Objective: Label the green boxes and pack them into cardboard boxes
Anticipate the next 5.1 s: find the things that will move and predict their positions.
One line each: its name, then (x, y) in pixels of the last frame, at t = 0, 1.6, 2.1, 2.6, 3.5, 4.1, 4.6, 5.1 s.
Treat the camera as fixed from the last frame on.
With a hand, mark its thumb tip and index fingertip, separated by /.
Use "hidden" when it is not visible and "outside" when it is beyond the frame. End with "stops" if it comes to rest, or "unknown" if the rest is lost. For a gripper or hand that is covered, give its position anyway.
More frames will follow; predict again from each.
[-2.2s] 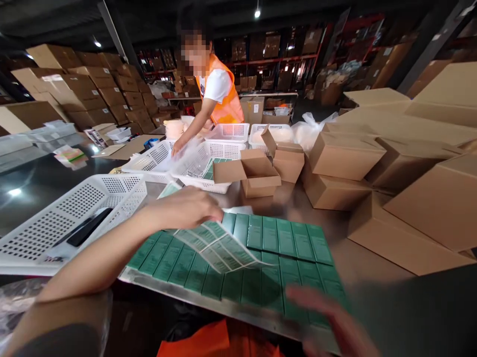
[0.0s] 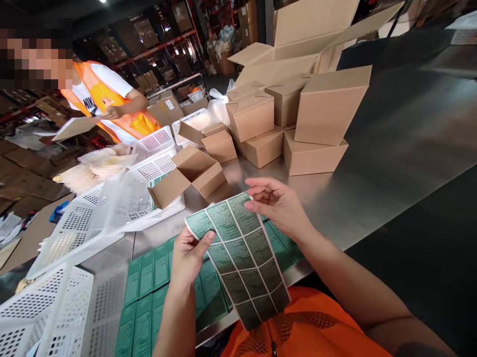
sheet of green labels: (240, 260) (174, 286) (180, 311) (200, 297) (196, 297) (178, 295) (159, 311) (156, 312)
green label: hidden (189, 292) (201, 233) (207, 232) (212, 232) (192, 241) stops
left hand: (213, 231)/(208, 220) (163, 238)/(155, 235) (192, 247)/(192, 257) (211, 243)/(210, 255) (215, 244)/(207, 258) (150, 257)/(157, 260) (121, 284)/(130, 281) (119, 289)/(128, 285)
right hand: (245, 206)/(246, 184) (219, 296)/(221, 303) (204, 221)/(209, 220) (208, 222)/(211, 223) (211, 222)/(212, 214) (201, 257)/(195, 240) (168, 286)/(161, 263) (162, 295)/(159, 265)

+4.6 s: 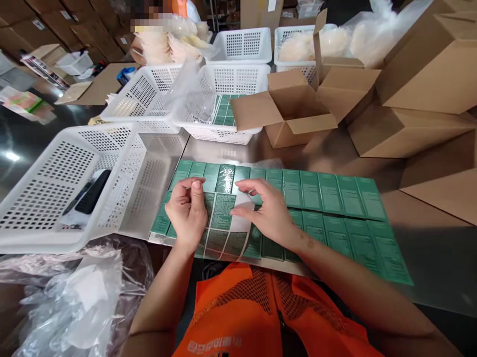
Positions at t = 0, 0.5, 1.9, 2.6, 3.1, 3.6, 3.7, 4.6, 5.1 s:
sheet of green labels: (222, 226) (226, 228) (233, 237) (243, 236) (245, 235) (242, 241) (234, 236) (218, 234) (208, 220)
green label: hidden hidden (266, 176) (266, 183) (267, 181) (264, 184) (257, 186) stops
green label: hidden hidden hidden hidden hidden hidden hidden (219, 205) (200, 237)
left hand: (198, 180)/(202, 182) (200, 185)/(204, 186) (245, 189)/(245, 190) (252, 196)/(246, 205) (252, 197)/(246, 204) (251, 199)/(244, 211) (233, 190)/(231, 200) (205, 188)/(206, 184) (196, 190)/(191, 180)
right hand: (232, 210)/(235, 187) (230, 216)/(237, 188) (264, 167)/(262, 165) (260, 177)/(263, 167) (260, 179)/(263, 169) (253, 181)/(263, 164) (250, 201)/(254, 176) (220, 204)/(223, 198) (211, 243)/(216, 244)

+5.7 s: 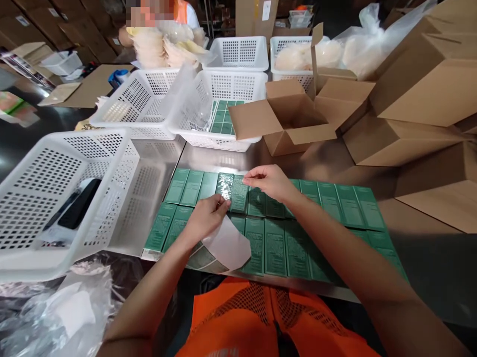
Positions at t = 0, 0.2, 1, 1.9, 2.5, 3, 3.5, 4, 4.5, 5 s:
sheet of green labels: (220, 247) (223, 250) (229, 251) (203, 250) (206, 250) (219, 235) (210, 249) (212, 250) (203, 246) (171, 253)
green label: hidden hidden hidden hidden hidden hidden hidden hidden (223, 236) (227, 205)
left hand: (230, 201)/(227, 210) (230, 203)/(227, 213) (232, 206)/(228, 211) (185, 209)/(183, 214) (183, 208)/(180, 212) (205, 229)/(183, 193) (191, 227)/(182, 213) (192, 234)/(188, 214) (185, 223)/(175, 225) (161, 204)/(162, 212)
right hand: (240, 181)/(242, 182) (242, 184)/(244, 186) (243, 185)/(248, 180) (235, 211)/(240, 187) (249, 217)/(243, 197) (238, 206)/(244, 191) (229, 230)/(224, 221) (232, 228)/(225, 219) (227, 222)/(226, 227) (237, 191)/(237, 194)

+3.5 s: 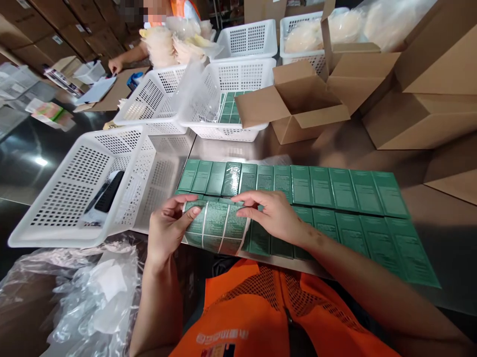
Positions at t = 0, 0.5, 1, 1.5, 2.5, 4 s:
sheet of green labels: (218, 226) (220, 228) (212, 224) (185, 231) (222, 226) (214, 232)
green label: hidden hidden (229, 213) (232, 186) (232, 179) (229, 176)
left hand: (200, 206)/(193, 196) (202, 213)/(198, 197) (195, 204)/(187, 206) (175, 188)/(176, 196) (226, 187)/(221, 196) (195, 193)/(194, 186)
right hand: (236, 210)/(231, 202) (238, 209)/(231, 200) (233, 204)/(232, 208) (242, 174)/(242, 177) (233, 171)/(234, 163) (215, 207)/(214, 194)

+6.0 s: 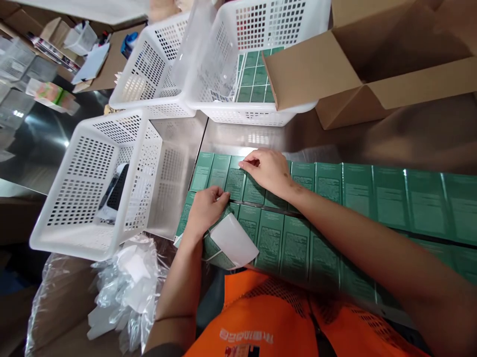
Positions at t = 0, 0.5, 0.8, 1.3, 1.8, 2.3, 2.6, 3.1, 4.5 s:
sheet of green labels: (227, 241) (228, 239) (231, 234) (232, 232) (231, 233) (216, 250) (217, 247) (230, 241) (211, 248)
green label: (236, 181) (235, 183) (235, 181) (236, 181) (235, 182) (221, 175) (230, 181) (236, 183) (233, 186)
left hand: (228, 192)/(222, 203) (230, 190)/(226, 200) (231, 188)/(226, 198) (229, 183)/(225, 192) (226, 181)/(220, 190) (209, 190)/(207, 196) (220, 191)/(217, 201) (226, 192)/(223, 204) (162, 214)/(175, 206)
right hand: (240, 162)/(243, 166) (237, 204)/(235, 163) (236, 205)/(233, 156) (235, 204)/(234, 154) (235, 205)/(233, 153) (244, 158)/(242, 160) (235, 166)/(241, 170) (241, 170)/(245, 175) (231, 199)/(236, 171)

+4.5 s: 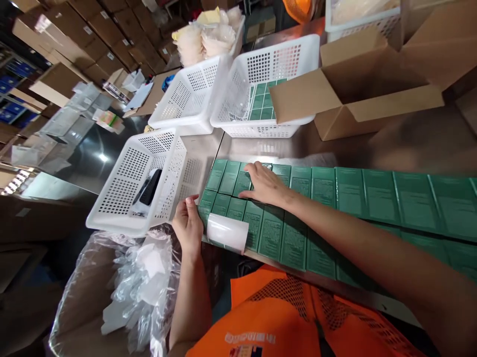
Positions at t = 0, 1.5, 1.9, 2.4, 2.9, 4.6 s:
sheet of green labels: (222, 231) (199, 241) (203, 226) (211, 217) (212, 220) (192, 222)
green label: hidden (220, 170) (222, 177) (229, 179) (230, 180) (204, 167)
left hand: (188, 198)/(196, 197) (190, 195)/(198, 204) (214, 183)/(211, 193) (222, 185)/(217, 194) (223, 187)/(216, 195) (184, 181)/(190, 191)
right hand: (240, 196)/(245, 173) (223, 165)/(228, 166) (221, 166)/(229, 169) (230, 168)/(236, 172) (232, 169)/(239, 160) (210, 173)/(213, 176)

